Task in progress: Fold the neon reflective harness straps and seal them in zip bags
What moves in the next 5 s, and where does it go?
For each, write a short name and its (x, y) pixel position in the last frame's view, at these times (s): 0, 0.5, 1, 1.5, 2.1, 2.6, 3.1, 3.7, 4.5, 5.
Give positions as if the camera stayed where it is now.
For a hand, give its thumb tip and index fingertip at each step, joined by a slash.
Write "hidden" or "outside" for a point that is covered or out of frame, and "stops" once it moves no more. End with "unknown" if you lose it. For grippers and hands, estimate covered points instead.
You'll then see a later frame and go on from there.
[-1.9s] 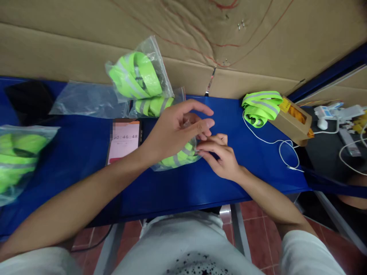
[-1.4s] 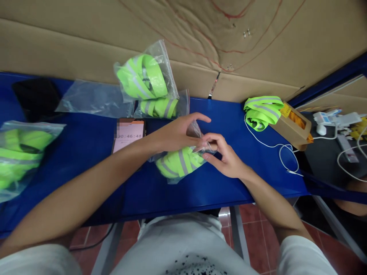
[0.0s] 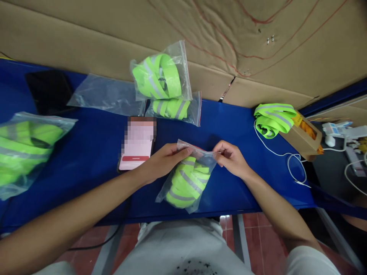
small zip bag with folded neon harness: (188, 179) (189, 184) (191, 191) (191, 188) (191, 190) (193, 190) (193, 190) (193, 191) (194, 190) (194, 187)
left hand: (197, 149)/(204, 154) (199, 155)/(205, 157) (204, 181)/(210, 172) (197, 153)/(198, 157) (199, 158)/(197, 161) (200, 160)/(198, 160) (200, 161)/(198, 162) (200, 164)/(198, 163) (199, 157)/(195, 161) (196, 153)/(192, 155)
right hand: (212, 153)/(215, 156) (210, 160)/(211, 161) (208, 164)/(210, 164) (206, 164)/(208, 163) (203, 168)/(204, 164) (204, 165)/(204, 164) (204, 165)/(201, 161) (203, 167)/(201, 162) (203, 165)/(202, 162) (206, 160)/(204, 159)

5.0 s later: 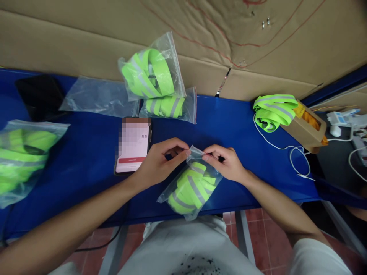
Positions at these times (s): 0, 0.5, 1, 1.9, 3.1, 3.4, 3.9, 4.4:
small zip bag with folded neon harness: (191, 186) (185, 148) (193, 139) (208, 134) stops
neon reflective harness with black buckle: (275, 112) (275, 112) (272, 113) hidden (216, 183) (210, 195) (194, 217) (198, 220)
left hand: (191, 152)/(189, 153) (165, 124)/(161, 126) (185, 142)/(169, 118) (192, 161)/(193, 147) (198, 176)/(202, 176) (196, 183)/(205, 172) (200, 193)/(205, 186) (197, 192)/(200, 186)
right hand: (204, 158)/(202, 157) (226, 132)/(223, 127) (259, 120)/(264, 98) unknown

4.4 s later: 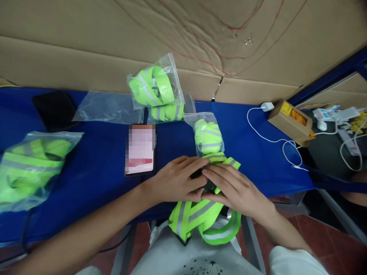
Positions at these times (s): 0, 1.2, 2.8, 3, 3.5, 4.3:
neon reflective harness with black buckle: (206, 202) (206, 201) (198, 188) (223, 203) (216, 190) (213, 196)
right hand: (207, 196)/(202, 172) outside (335, 167)/(341, 152) (290, 158)/(287, 139) (215, 153)/(202, 141) (212, 155)/(201, 137)

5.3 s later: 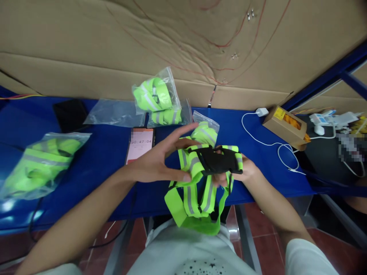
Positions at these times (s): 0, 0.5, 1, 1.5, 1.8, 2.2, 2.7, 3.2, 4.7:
neon reflective harness with black buckle: (204, 182) (202, 179) (195, 175) (191, 173) (194, 174) stops
left hand: (191, 185)/(201, 131) (204, 180)/(210, 177) (206, 169)/(201, 148) (202, 163)/(199, 148) (204, 166)/(202, 149) (206, 174)/(210, 159) (206, 181)/(211, 165) (192, 181)/(211, 173) (192, 158)/(205, 157)
right hand: (233, 169)/(215, 166) (215, 165)/(203, 161) (201, 163)/(190, 156) (200, 165)/(193, 151) (202, 163)/(196, 150) (201, 165)/(192, 152) (199, 178)/(190, 161) (210, 177)/(195, 165) (207, 160)/(195, 155)

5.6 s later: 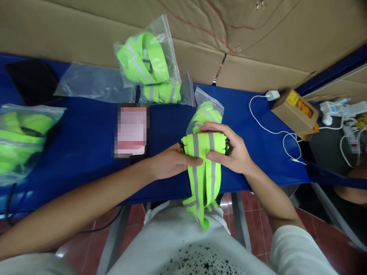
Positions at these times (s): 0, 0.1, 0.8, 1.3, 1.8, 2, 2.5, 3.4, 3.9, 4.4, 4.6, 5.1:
neon reflective harness with black buckle: (204, 162) (203, 161) (200, 166) (199, 164) (199, 162) (200, 162) (197, 160) (198, 157) (197, 161) (199, 161) (201, 161) (204, 158)
left hand: (205, 163)/(212, 145) (205, 161)/(212, 143) (193, 147)/(212, 149) (206, 156)/(207, 145) (192, 143)/(208, 130) (190, 136)/(209, 129) (188, 130)/(211, 130) (203, 143)/(202, 129) (202, 143)/(201, 134) (205, 152)/(203, 129) (206, 160)/(206, 129) (208, 156)/(208, 129)
right hand: (206, 156)/(204, 125) (205, 157)/(202, 125) (212, 150)/(201, 147) (207, 151)/(204, 128) (205, 151)/(205, 131) (209, 153)/(205, 141) (212, 154)/(206, 153) (203, 159)/(200, 138) (200, 166)/(193, 135) (199, 173)/(194, 130) (203, 170)/(198, 129) (202, 166)/(203, 143)

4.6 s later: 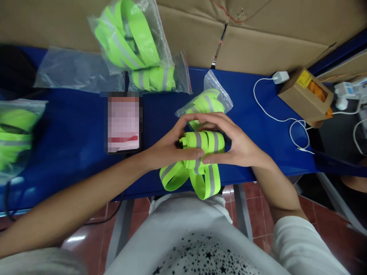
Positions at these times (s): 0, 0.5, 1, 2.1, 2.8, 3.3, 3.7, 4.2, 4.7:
neon reflective harness with black buckle: (198, 154) (201, 152) (202, 151) (204, 150) (202, 149) (195, 139) (193, 131) (196, 138) (202, 137)
left hand: (204, 154)/(204, 119) (205, 149)/(206, 119) (205, 163)/(210, 128) (199, 163)/(215, 137) (202, 159)/(213, 133) (186, 141)/(212, 132) (202, 144)/(205, 120) (196, 160)/(195, 112) (201, 157)/(205, 119)
right hand: (201, 165)/(193, 119) (200, 160)/(200, 135) (205, 161)/(201, 134) (205, 156)/(200, 128) (202, 158)/(197, 128) (200, 148)/(193, 131) (206, 146)/(195, 119) (195, 156)/(195, 120) (194, 156)/(196, 127)

